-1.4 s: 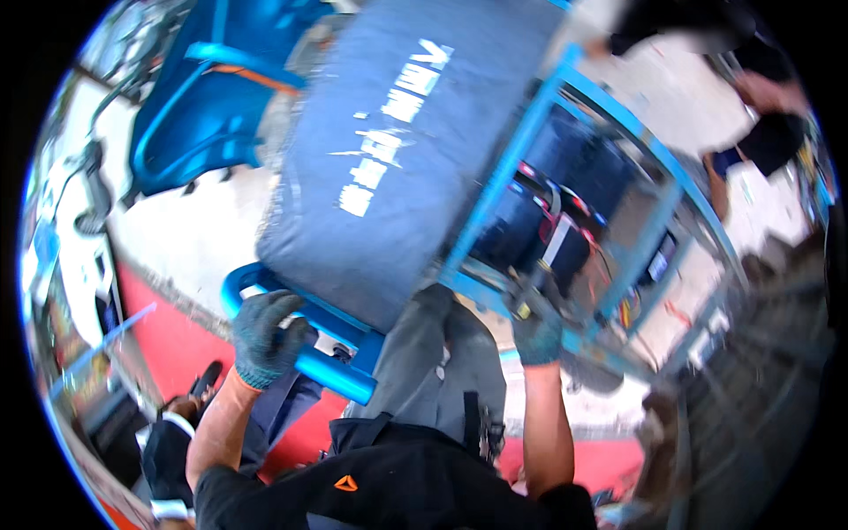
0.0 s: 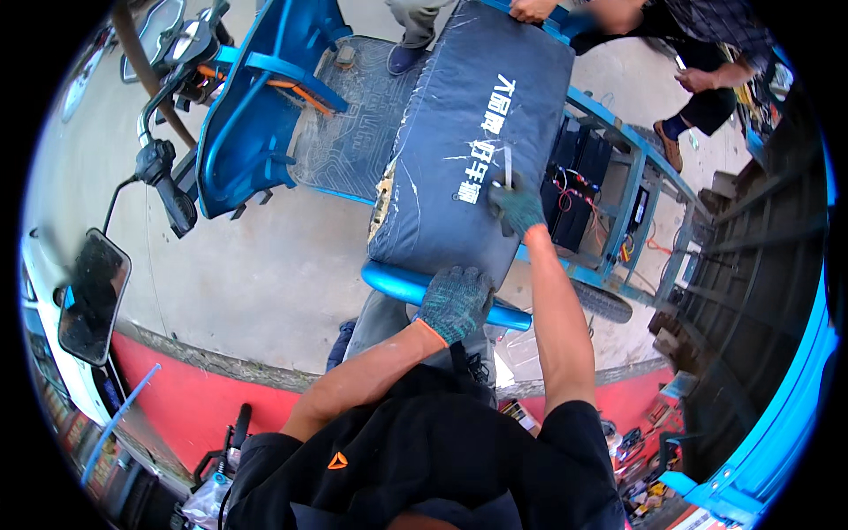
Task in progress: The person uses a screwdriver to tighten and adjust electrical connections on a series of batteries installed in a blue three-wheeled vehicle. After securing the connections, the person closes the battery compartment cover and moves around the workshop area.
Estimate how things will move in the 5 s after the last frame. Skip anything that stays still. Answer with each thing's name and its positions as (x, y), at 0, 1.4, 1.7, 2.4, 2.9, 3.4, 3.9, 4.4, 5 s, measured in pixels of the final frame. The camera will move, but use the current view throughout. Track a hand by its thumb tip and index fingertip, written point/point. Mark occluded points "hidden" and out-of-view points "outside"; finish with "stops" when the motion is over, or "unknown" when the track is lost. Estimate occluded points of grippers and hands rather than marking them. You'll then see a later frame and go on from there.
screwdriver with black and yellow handle: (507, 188) (491, 425) (507, 433) (584, 434) (620, 435) (646, 437) (655, 433) (654, 448) (648, 457)
padded seat battery cover with blue frame: (474, 148) (580, 325) (595, 323) (605, 367) hidden hidden hidden hidden hidden
left hand: (491, 293)/(485, 289) (495, 302)/(502, 274) (490, 306)/(496, 283) (561, 373)/(558, 362) (638, 372)/(638, 368) (690, 391)/(690, 390) (688, 371)/(687, 367) (693, 396)/(692, 394) (695, 417)/(692, 415)
right hand: (499, 191)/(500, 186) (501, 435)/(504, 430) (518, 441)/(523, 439) (594, 432)/(592, 427) (626, 432)/(626, 427) (649, 436)/(649, 433) (657, 433)/(656, 431) (655, 448)/(655, 446) (650, 455)/(650, 454)

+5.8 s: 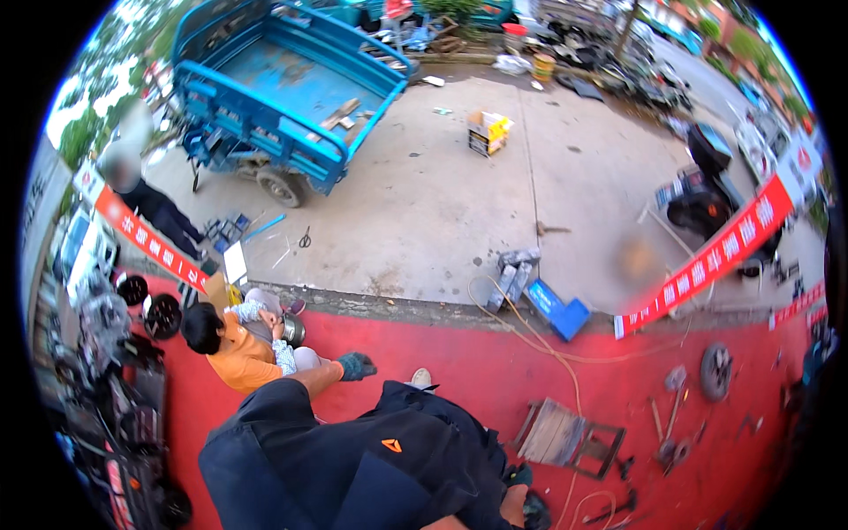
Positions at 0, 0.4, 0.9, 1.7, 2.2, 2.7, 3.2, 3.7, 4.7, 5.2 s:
screwdriver with black and yellow handle: hidden hidden hidden hidden hidden (418, 140) (363, 111) (355, 123) (348, 142) (351, 143)
left hand: (375, 369)/(371, 369) (315, 382)/(314, 387) (327, 333)/(329, 338) (274, 125)/(266, 127) (269, 93)/(260, 89) (283, 85)/(282, 78) (283, 90)/(282, 88) (282, 89)/(281, 87) (279, 93)/(280, 90) (278, 96)/(280, 93)
right hand: (524, 461)/(521, 467) (504, 374)/(506, 377) (451, 282)/(451, 285) (456, 222)/(457, 222) (442, 211)/(442, 214) (412, 145)/(416, 143) (357, 110)/(363, 117) (349, 124)/(351, 128) (348, 141)/(344, 144) (347, 144)/(344, 147)

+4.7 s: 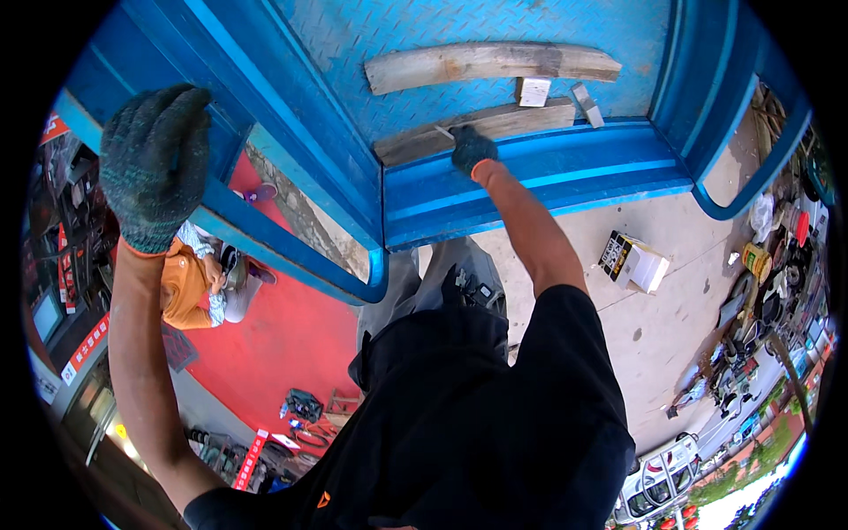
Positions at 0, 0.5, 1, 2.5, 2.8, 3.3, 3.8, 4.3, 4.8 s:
screwdriver with black and yellow handle: (458, 140) (471, 126) (471, 125) (508, 272) (472, 344) (465, 365) (464, 385) (470, 396) (583, 439)
left hand: (187, 121)/(196, 91) (184, 135)/(195, 105) (188, 138)/(194, 102) (199, 106)/(198, 92) (198, 99)/(198, 87) (305, 184)/(311, 174) (393, 292)/(394, 275) (463, 294)/(462, 277) (586, 411)/(585, 406)
right hand: (457, 146)/(450, 130) (463, 123)/(458, 113) (462, 123)/(456, 116) (500, 269)/(497, 269) (465, 336)/(464, 340) (463, 361)/(471, 356) (465, 382)/(465, 378) (480, 397)/(479, 392) (583, 433)/(580, 434)

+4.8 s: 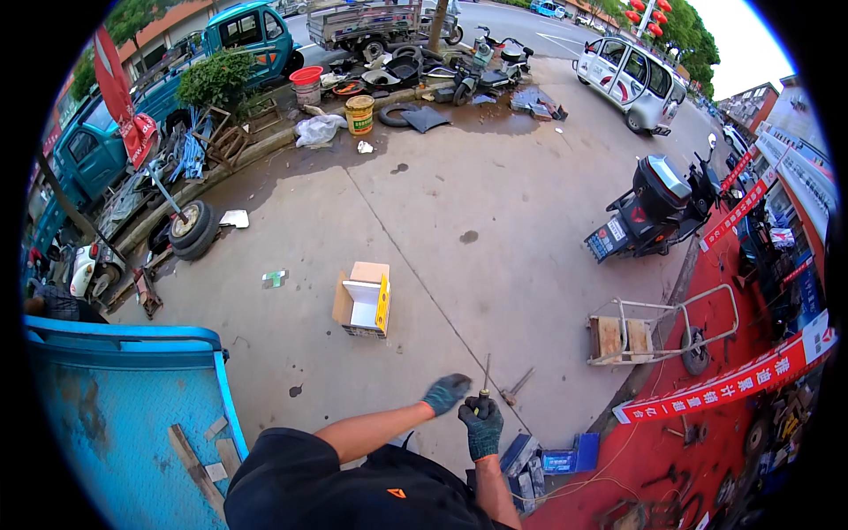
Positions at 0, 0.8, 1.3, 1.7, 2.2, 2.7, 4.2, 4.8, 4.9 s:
screwdriver with black and yellow handle: (484, 395) (485, 364) (461, 403) (537, 463) (518, 523) outside outside outside outside
left hand: (462, 384)/(464, 380) (468, 367)/(470, 365) (455, 377)/(453, 373) (375, 425)/(369, 426) (386, 439)/(380, 437) (419, 441)/(413, 439) (557, 521)/(553, 517) outside outside
right hand: (464, 408)/(473, 405) (463, 375)/(470, 375) (448, 422)/(455, 415) (521, 464)/(523, 462) (514, 495)/(521, 484) outside outside outside outside

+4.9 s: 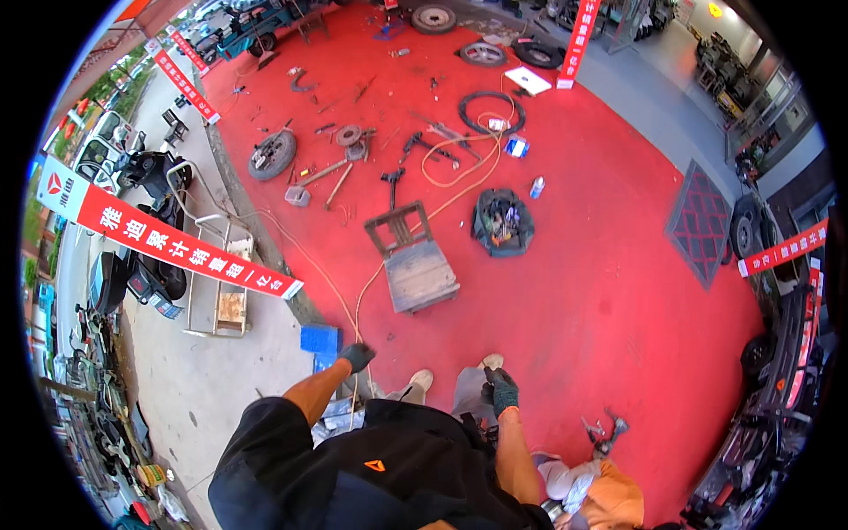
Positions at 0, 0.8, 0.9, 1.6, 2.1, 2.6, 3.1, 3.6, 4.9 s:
left hand: (375, 353)/(368, 351) (406, 354)/(399, 350) (413, 345)/(406, 342) (466, 248)/(468, 246) (526, 295)/(520, 295) (486, 304)/(490, 307) (552, 377)/(548, 372) (559, 367)/(555, 362) (557, 361)/(554, 355)
right hand: (491, 369)/(494, 367) (546, 390)/(551, 388) (547, 419)/(554, 420) (526, 402)/(525, 407) (424, 427)/(422, 426) (443, 459)/(444, 460) (404, 448)/(406, 449) (421, 456)/(420, 455) (427, 446)/(428, 444)

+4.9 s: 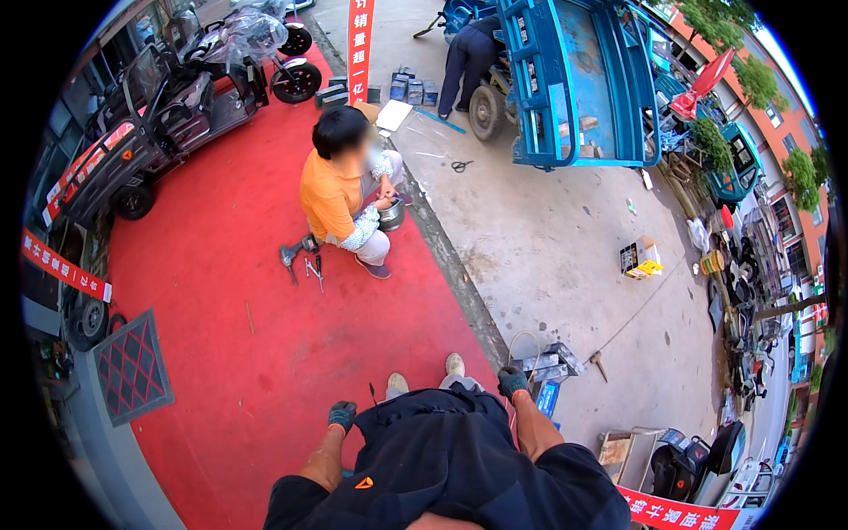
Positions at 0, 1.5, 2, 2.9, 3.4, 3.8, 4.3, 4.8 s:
left hand: (354, 403)/(353, 406) (503, 211)/(504, 196) (600, 160)/(597, 144) (638, 251)/(632, 246) (710, 306)/(706, 305) (691, 293)/(686, 291) (691, 265)/(685, 266) (685, 235)/(680, 236)
right hand: (501, 373)/(498, 371) (579, 358)/(579, 359) (577, 354)/(578, 358) (686, 340)/(685, 342) (670, 374)/(670, 377) (699, 370)/(699, 373) (714, 312)/(713, 311) (706, 261)/(704, 262)

